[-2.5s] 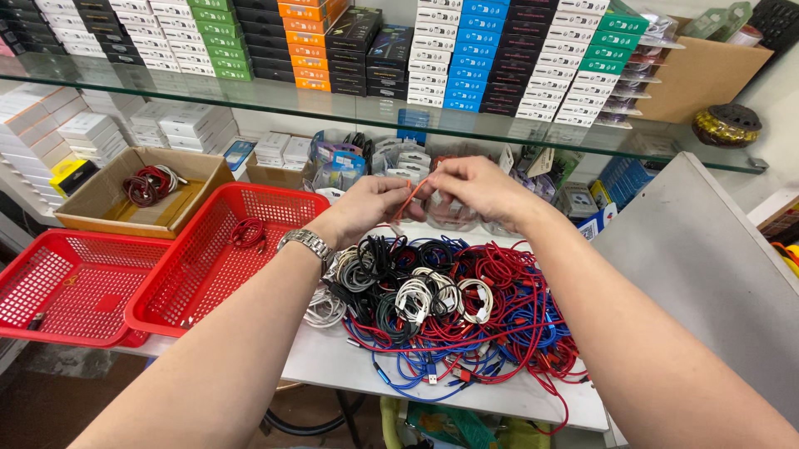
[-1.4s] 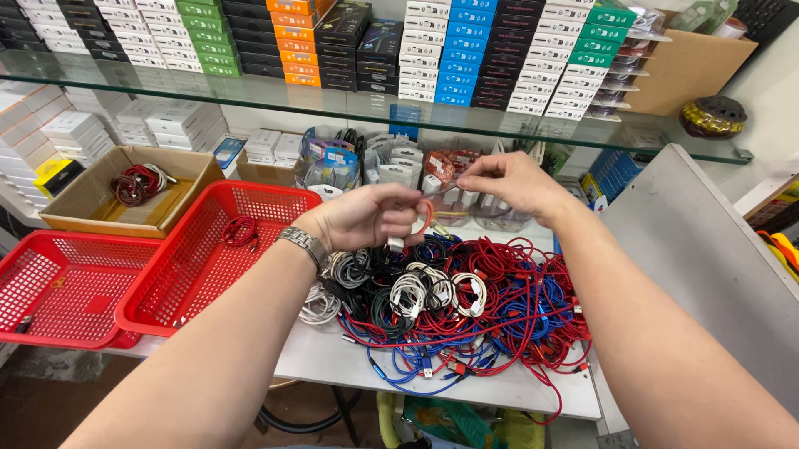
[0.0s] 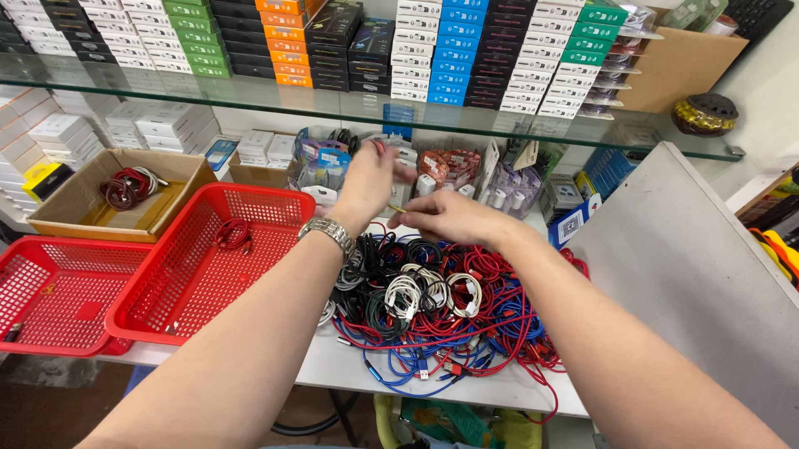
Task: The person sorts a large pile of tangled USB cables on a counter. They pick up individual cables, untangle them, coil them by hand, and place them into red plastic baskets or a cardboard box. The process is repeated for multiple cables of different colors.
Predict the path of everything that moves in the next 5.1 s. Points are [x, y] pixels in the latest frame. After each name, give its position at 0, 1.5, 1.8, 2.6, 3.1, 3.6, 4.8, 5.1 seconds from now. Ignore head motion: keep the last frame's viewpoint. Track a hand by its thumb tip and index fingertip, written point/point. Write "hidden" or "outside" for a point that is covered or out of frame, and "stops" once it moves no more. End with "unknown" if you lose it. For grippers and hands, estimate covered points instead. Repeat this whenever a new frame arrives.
yellow and orange USB cable: [387, 187] [359, 222] [400, 203] [423, 187] [423, 197] [447, 182] [426, 187] [395, 185]
left hand: [393, 150]/[398, 160] [321, 147]/[333, 153] [385, 205]/[391, 226] [416, 175]/[426, 183] [414, 197]/[413, 200] [431, 181]/[437, 188] [419, 198]/[412, 193] [387, 181]/[379, 188]
right hand: [404, 222]/[396, 229] [415, 273]/[394, 266] [464, 158]/[447, 148] [431, 190]/[428, 203] [463, 185]/[454, 192] [468, 186]/[460, 184] [417, 202]/[417, 202] [451, 222]/[449, 212]

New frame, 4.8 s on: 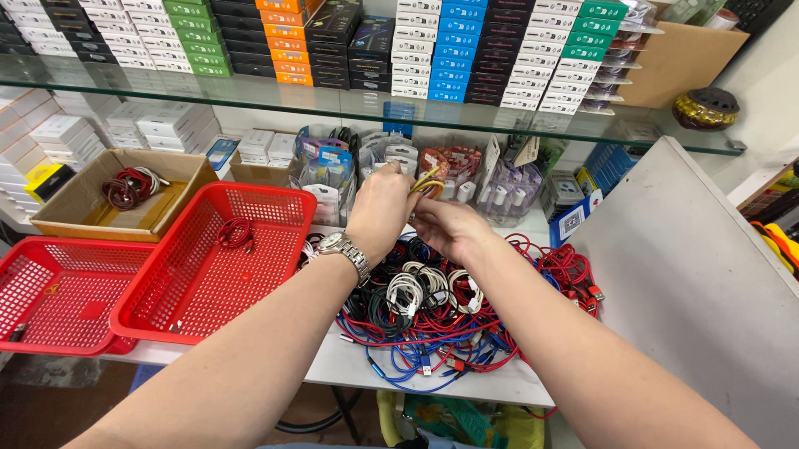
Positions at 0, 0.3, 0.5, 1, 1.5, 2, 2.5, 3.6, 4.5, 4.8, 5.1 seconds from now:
yellow and orange USB cable: [424, 185] [394, 182] [419, 170] [439, 185] [436, 180] [418, 196] [410, 193] [399, 221] [388, 216] [384, 206] [373, 193]
left hand: [417, 195]/[410, 190] [385, 178]/[378, 185] [407, 173]/[409, 176] [427, 186]/[426, 193] [428, 182]/[426, 187] [413, 193]/[411, 194] [415, 192]/[412, 191] [390, 206]/[397, 205] [380, 201]/[377, 206] [373, 194]/[377, 202] [352, 183]/[345, 189]
right hand: [416, 199]/[416, 200] [449, 219]/[447, 210] [451, 196]/[450, 192] [455, 190]/[443, 189] [437, 185]/[430, 188] [430, 188]/[437, 191] [421, 202]/[436, 202] [416, 204]/[407, 196] [395, 205]/[403, 184] [395, 203]/[405, 181] [411, 179]/[412, 179]

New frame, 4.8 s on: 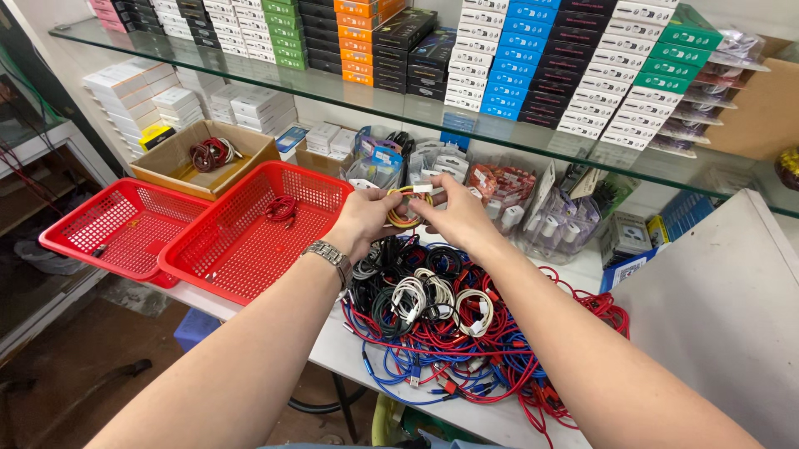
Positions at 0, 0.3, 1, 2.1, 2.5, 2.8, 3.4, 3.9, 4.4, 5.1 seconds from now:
yellow and orange USB cable: [407, 207] [399, 192] [418, 203] [411, 199] [410, 197] [382, 194] [248, 157] [199, 154] [217, 164] [216, 172]
left hand: [400, 194]/[404, 203] [383, 180]/[377, 184] [408, 188]/[400, 184] [408, 195]/[409, 199] [387, 178]/[400, 189] [364, 188]/[364, 185] [226, 152]/[229, 148] [175, 150]/[181, 149] [203, 153]/[214, 159] [194, 157]/[200, 159]
right hand: [414, 205]/[432, 187] [433, 184]/[436, 185] [425, 204]/[419, 206] [427, 194]/[424, 186] [426, 194]/[422, 184] [405, 190]/[403, 186] [260, 154]/[264, 153] [212, 156]/[215, 154] [223, 169]/[230, 167] [226, 178]/[231, 174]

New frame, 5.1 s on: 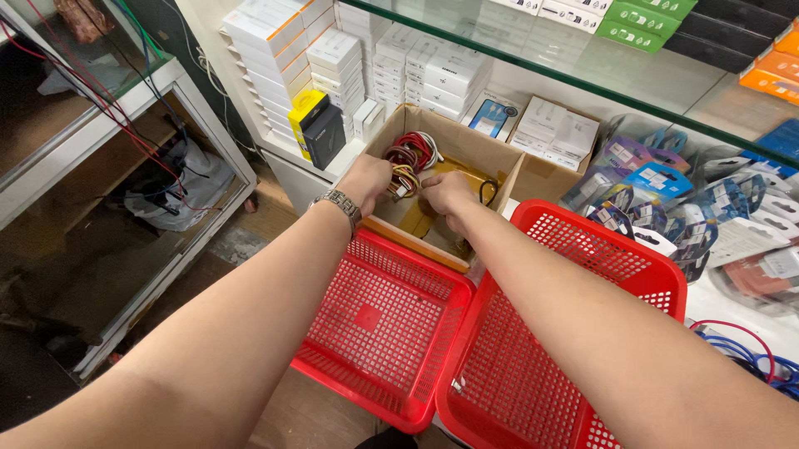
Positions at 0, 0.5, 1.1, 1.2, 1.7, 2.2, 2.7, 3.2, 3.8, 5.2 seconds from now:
left hand: [388, 167]/[389, 166] [400, 155]/[396, 156] [577, 204]/[564, 204] [652, 245]/[638, 241] outside outside outside outside outside outside
right hand: [421, 196]/[421, 186] [428, 175]/[428, 169] [588, 219]/[576, 202] [661, 261]/[643, 244] outside outside outside outside outside outside

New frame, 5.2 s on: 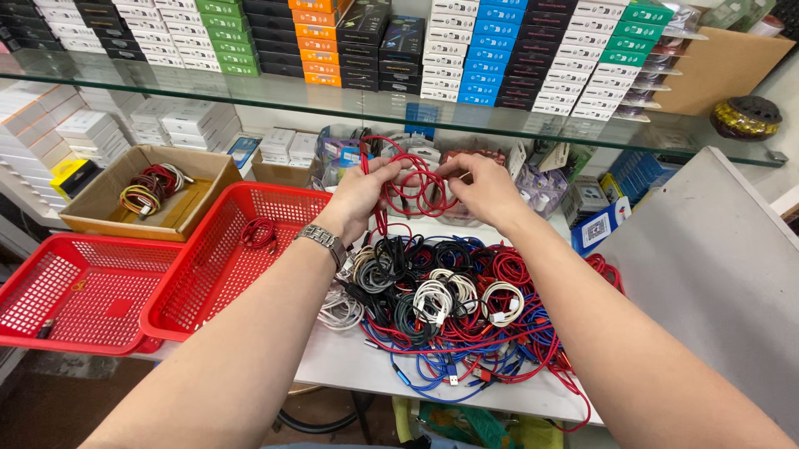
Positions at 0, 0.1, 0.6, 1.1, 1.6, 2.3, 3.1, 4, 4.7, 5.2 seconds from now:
red multi-head USB cable: [412, 185] [410, 184] [397, 168] [398, 177] [372, 143] [393, 178] [395, 191] [457, 200] [457, 226] [432, 228]
left hand: [397, 163]/[410, 164] [392, 162]/[406, 161] [366, 163]/[376, 164] [367, 163]/[378, 161] [343, 149]/[352, 147] [377, 171]/[378, 178] [395, 187]/[394, 186] [418, 186]/[428, 180] [426, 213]/[427, 215] [409, 207]/[414, 214]
right hand: [451, 185]/[440, 177] [451, 182]/[443, 174] [461, 137]/[455, 145] [508, 117]/[493, 116] [419, 177]/[413, 174] [408, 170]/[398, 168] [420, 211]/[415, 209] [551, 191]/[549, 184] [493, 210]/[475, 206] [476, 208]/[473, 223]

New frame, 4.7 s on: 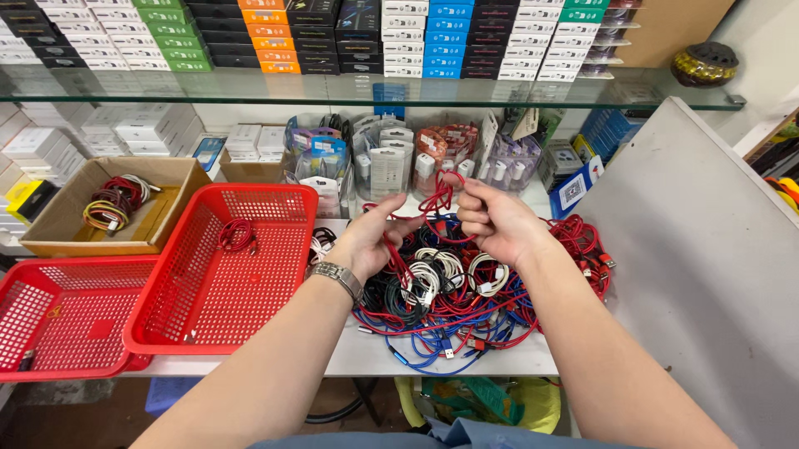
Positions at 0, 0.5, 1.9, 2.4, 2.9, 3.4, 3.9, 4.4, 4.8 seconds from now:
red multi-head USB cable: [432, 203] [407, 209] [404, 189] [398, 176] [411, 195] [400, 165] [434, 165] [390, 153] [459, 170]
left hand: [400, 194]/[401, 197] [382, 190]/[388, 197] [390, 180]/[406, 186] [404, 173]/[403, 173] [384, 194]/[396, 224] [404, 175]/[413, 179] [434, 179]/[435, 194] [391, 169]/[404, 168] [426, 189]/[432, 179]
right hand: [465, 183]/[447, 181] [447, 183]/[447, 198] [428, 190]/[424, 192] [418, 228]/[423, 215] [436, 179]/[431, 192] [512, 150]/[511, 158] [445, 155]/[442, 154] [426, 183]/[430, 187] [507, 144]/[514, 147]

